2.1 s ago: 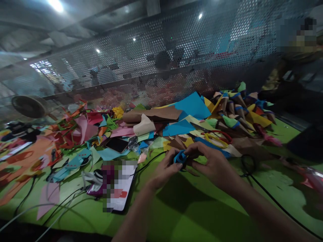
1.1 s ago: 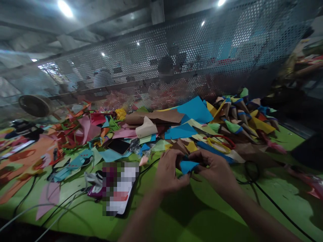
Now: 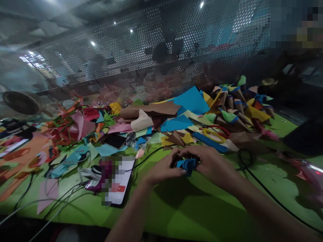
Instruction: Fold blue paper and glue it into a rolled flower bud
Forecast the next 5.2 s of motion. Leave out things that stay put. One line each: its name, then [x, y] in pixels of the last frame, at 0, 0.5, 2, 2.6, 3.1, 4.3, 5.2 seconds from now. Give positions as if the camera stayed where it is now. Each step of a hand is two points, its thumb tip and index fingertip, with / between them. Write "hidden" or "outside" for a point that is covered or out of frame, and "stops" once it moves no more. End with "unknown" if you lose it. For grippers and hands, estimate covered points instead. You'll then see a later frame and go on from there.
folded blue paper bud: [187, 165] [188, 162] [188, 157] [188, 156] [187, 157] [176, 147] [179, 150]
left hand: [189, 172]/[185, 159] [191, 171]/[185, 153] [183, 159]/[186, 154] [185, 163]/[186, 155] [184, 165]/[185, 155] [177, 155]/[181, 149] [180, 158]/[183, 148]
right hand: [193, 162]/[181, 160] [196, 160]/[187, 159] [194, 156]/[190, 156] [193, 157]/[191, 157] [193, 157]/[190, 157] [187, 153]/[187, 155] [188, 152]/[185, 153]

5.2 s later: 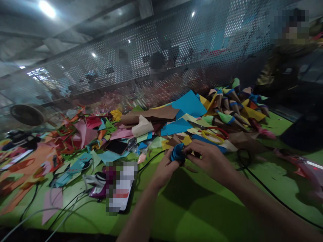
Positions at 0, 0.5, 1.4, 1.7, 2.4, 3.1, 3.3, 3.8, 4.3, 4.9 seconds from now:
folded blue paper bud: [178, 153] [176, 154] [181, 155] [180, 156] [174, 155] [174, 157] [183, 163] [182, 165] [185, 166] [180, 161]
left hand: [180, 161]/[183, 151] [179, 161]/[179, 151] [185, 162]/[182, 148] [187, 164]/[181, 148] [172, 150]/[175, 149] [173, 152]/[176, 146] [181, 159]/[183, 150] [186, 162]/[186, 152] [193, 171]/[188, 153] [185, 159]/[185, 152]
right hand: [188, 154]/[184, 155] [188, 153]/[184, 152] [188, 155]/[182, 155] [187, 156]/[181, 156] [190, 156]/[179, 150] [296, 191]/[286, 180] [242, 184]/[231, 177] [193, 171]/[181, 162] [194, 168]/[182, 162] [195, 171]/[184, 160]

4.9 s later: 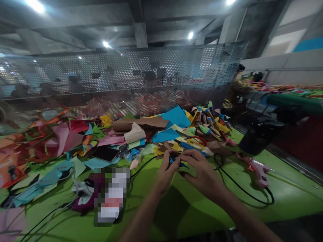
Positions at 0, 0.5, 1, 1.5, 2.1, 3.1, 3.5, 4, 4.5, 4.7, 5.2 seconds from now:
pink hot glue gun: [259, 171] [259, 171] [253, 168] [234, 157] [207, 158] [207, 156] [208, 156] [206, 154] [207, 155] [210, 157] [208, 155]
left hand: [178, 159]/[178, 154] [177, 157]/[174, 151] [177, 158]/[173, 150] [178, 158]/[173, 149] stops
right hand: [186, 169]/[178, 160] [266, 170]/[266, 170] [255, 173]/[260, 175] [226, 166]/[222, 161] [199, 168]/[198, 163] [199, 166]/[196, 158] [199, 167]/[197, 159] [197, 164]/[195, 156] [199, 165]/[196, 157] stops

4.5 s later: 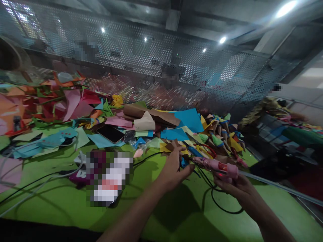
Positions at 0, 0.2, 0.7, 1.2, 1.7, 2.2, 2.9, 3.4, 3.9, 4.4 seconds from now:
pink hot glue gun: [221, 169] [223, 171] [223, 169] [221, 168] [224, 169] [218, 167] [221, 170] [225, 172] [278, 175] [258, 185]
left hand: [194, 165]/[187, 150] [194, 165]/[186, 149] [193, 165]/[186, 149] [194, 165]/[186, 149] [192, 165]/[185, 149] [195, 167]/[187, 150] [193, 165]/[186, 149] [192, 164]/[186, 149] [190, 160]/[184, 147] [188, 157]/[186, 150]
right hand: [215, 178]/[210, 167] [216, 180]/[209, 168] [215, 179]/[210, 169] [214, 177]/[209, 168] [216, 178]/[213, 171] [212, 176]/[209, 170] [215, 180]/[212, 174] [217, 181]/[213, 177] [262, 182]/[260, 185] [253, 186]/[257, 193]

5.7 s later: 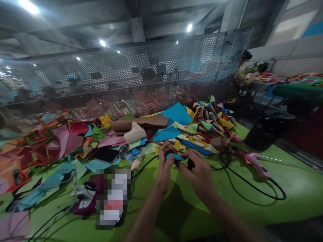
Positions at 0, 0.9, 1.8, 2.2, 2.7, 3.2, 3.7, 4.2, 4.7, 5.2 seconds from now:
folded blue paper bud: [174, 157] [174, 158] [178, 160] [177, 158] [176, 159] [174, 160] [172, 160] [171, 162] [172, 162] [173, 165]
left hand: [171, 153]/[169, 145] [172, 157]/[170, 147] [180, 164]/[176, 147] [176, 160]/[173, 150] [174, 160]/[171, 153] [172, 163]/[172, 157] [171, 164]/[172, 159] [172, 164]/[172, 161] [172, 164]/[172, 161] [174, 166]/[173, 163]
right hand: [178, 160]/[180, 161] [183, 159]/[178, 155] [185, 160]/[178, 159] [183, 159]/[177, 157] [182, 158]/[177, 157] [179, 159]/[174, 157] [184, 161]/[181, 159] [183, 161]/[178, 160] [182, 161]/[177, 161] [181, 157]/[178, 157]

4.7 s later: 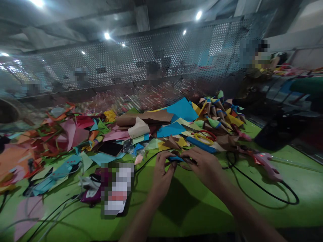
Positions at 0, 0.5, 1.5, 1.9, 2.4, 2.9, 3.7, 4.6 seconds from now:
folded blue paper bud: [176, 159] [177, 162] [180, 165] [181, 166] [182, 166] [184, 170] [185, 175] [193, 176]
left hand: [176, 161]/[176, 158] [177, 163]/[177, 160] [178, 165]/[180, 163] [178, 167]/[180, 164] [182, 169]/[179, 163] [174, 181]/[180, 158] [173, 168]/[183, 159] [181, 169]/[186, 160]
right hand: [186, 158]/[181, 158] [185, 154]/[183, 154] [184, 160]/[185, 162] [185, 160]/[185, 165] [186, 158]/[187, 162] [189, 160]/[188, 164] [192, 169]/[192, 164] [199, 177]/[199, 177]

